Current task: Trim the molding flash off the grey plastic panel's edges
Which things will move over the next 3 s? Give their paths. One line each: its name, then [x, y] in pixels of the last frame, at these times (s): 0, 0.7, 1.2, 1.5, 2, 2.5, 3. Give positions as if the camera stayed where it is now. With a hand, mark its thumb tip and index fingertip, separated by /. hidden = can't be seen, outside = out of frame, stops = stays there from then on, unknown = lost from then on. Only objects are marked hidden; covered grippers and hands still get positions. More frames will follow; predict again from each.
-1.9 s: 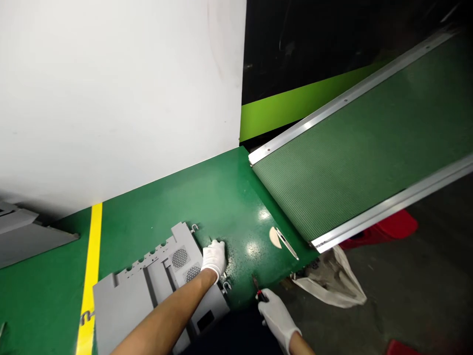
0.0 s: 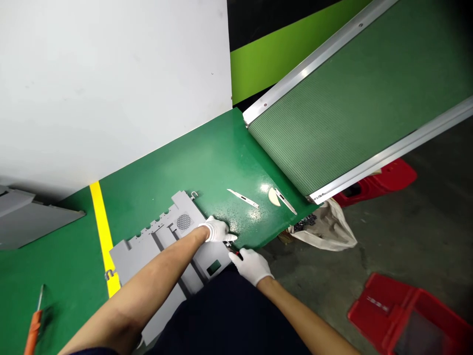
grey plastic panel: [171, 264] [168, 263] [165, 256] [164, 253] [163, 251] [171, 258] [171, 254]
black and red side cutters: hidden [234, 242] [235, 240] [235, 241] [239, 240] [211, 215] [193, 200]
U-shaped grey plastic sprue: [229, 243] [229, 236] hidden hidden hidden [234, 204] [234, 204]
left hand: [239, 238]/[222, 240] [237, 231]/[223, 234] [241, 235]/[228, 235] [236, 234]/[227, 239] [238, 207]/[231, 216] [184, 186]/[185, 189] [180, 189]/[184, 191]

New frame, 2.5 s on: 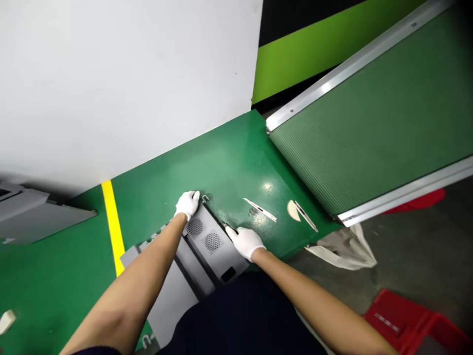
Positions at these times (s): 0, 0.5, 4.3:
grey plastic panel: [186, 271] [185, 266] [169, 266]
black and red side cutters: [228, 227] [209, 208] [224, 236]
left hand: [199, 192]/[199, 194] [195, 194]/[197, 196] [144, 228]/[132, 231]
right hand: [228, 227]/[235, 238] [207, 210]/[218, 221] [222, 237]/[234, 245]

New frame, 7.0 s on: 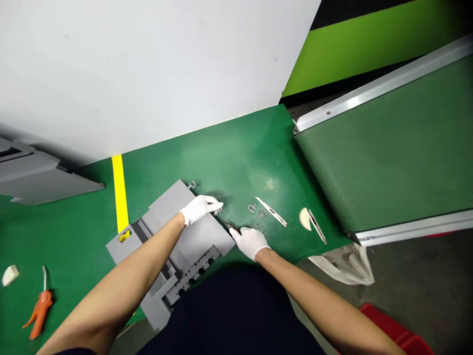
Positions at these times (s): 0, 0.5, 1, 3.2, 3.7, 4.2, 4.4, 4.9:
grey plastic panel: [174, 252] [175, 248] [170, 255] [172, 262] [168, 257] [170, 262] [170, 261] [183, 248]
black and red side cutters: [224, 222] [219, 216] [202, 207] [204, 209] [202, 206] [227, 214] [248, 228] [265, 240]
U-shaped grey plastic sprue: [219, 209] [238, 213] [238, 213] [238, 213] [238, 213] [238, 213] [238, 213] [239, 205]
U-shaped grey plastic sprue: [192, 184] [192, 184] [192, 184] [198, 198] [188, 188] hidden hidden hidden
left hand: [226, 205]/[221, 212] [178, 176]/[180, 185] [184, 186]/[185, 198] [209, 200]/[200, 200] [196, 188]/[195, 194] [175, 210]/[172, 200] [164, 210]/[168, 203] [236, 209]/[241, 201]

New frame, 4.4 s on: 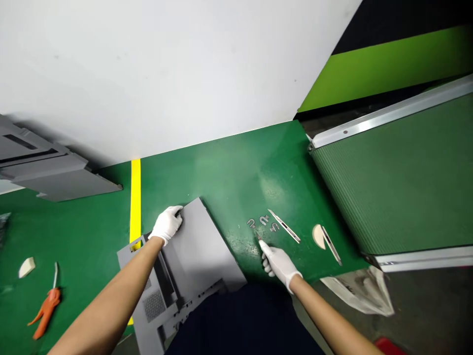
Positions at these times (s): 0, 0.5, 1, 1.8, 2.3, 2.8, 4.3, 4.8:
grey plastic panel: [181, 268] [197, 256] [197, 256] [197, 256] [197, 256] [197, 256] [197, 263] [198, 289]
black and red side cutters: [259, 240] [276, 255] [282, 241] [292, 218] stops
silver utility knife: [285, 226] [285, 226] [285, 226] [285, 226] [285, 226] [285, 226] [276, 214] [273, 218]
left hand: [178, 215]/[181, 209] [249, 219]/[253, 212] [278, 235]/[277, 228] [262, 239]/[265, 234] [285, 252]/[291, 248] [309, 284]/[311, 279] [212, 202]/[201, 206] unknown
right hand: [261, 241]/[262, 257] [280, 259]/[279, 275] unknown

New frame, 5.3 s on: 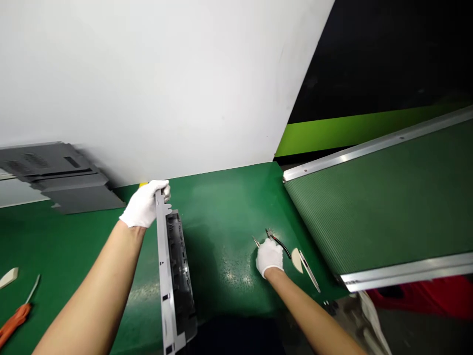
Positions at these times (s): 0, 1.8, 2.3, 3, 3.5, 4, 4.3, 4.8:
grey plastic panel: [174, 276] outside outside [86, 341] [57, 350] [55, 342] [60, 342] [69, 338]
silver utility knife: [258, 245] hidden hidden [166, 323] [149, 229] [142, 212] [142, 213] [143, 218]
left hand: [170, 182]/[166, 194] [154, 192]/[147, 209] [153, 192]/[147, 209] [153, 191]/[150, 207] [133, 190]/[139, 208] [134, 192]/[133, 209] [134, 192]/[135, 207] [137, 192]/[138, 206]

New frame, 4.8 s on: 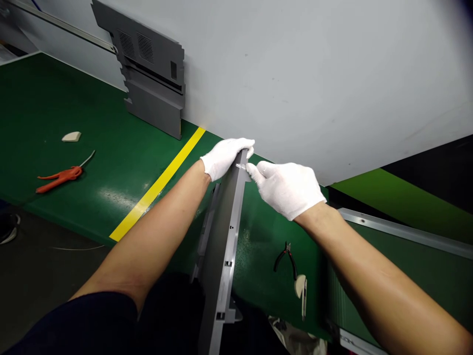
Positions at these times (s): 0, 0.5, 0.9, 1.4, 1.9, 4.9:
grey plastic panel: [222, 251] [222, 251] [251, 222] [290, 223] [289, 271] [281, 263]
silver utility knife: [245, 169] [277, 202] [294, 295] [365, 307] [311, 191] [304, 314]
left hand: [255, 140]/[248, 155] [258, 160]/[257, 153] [278, 315]/[251, 310] unknown
right hand: [246, 172]/[262, 184] [285, 197]/[276, 223] [301, 266]/[283, 279] [358, 304]/[344, 317] [287, 189]/[302, 213] [283, 322]/[310, 336]

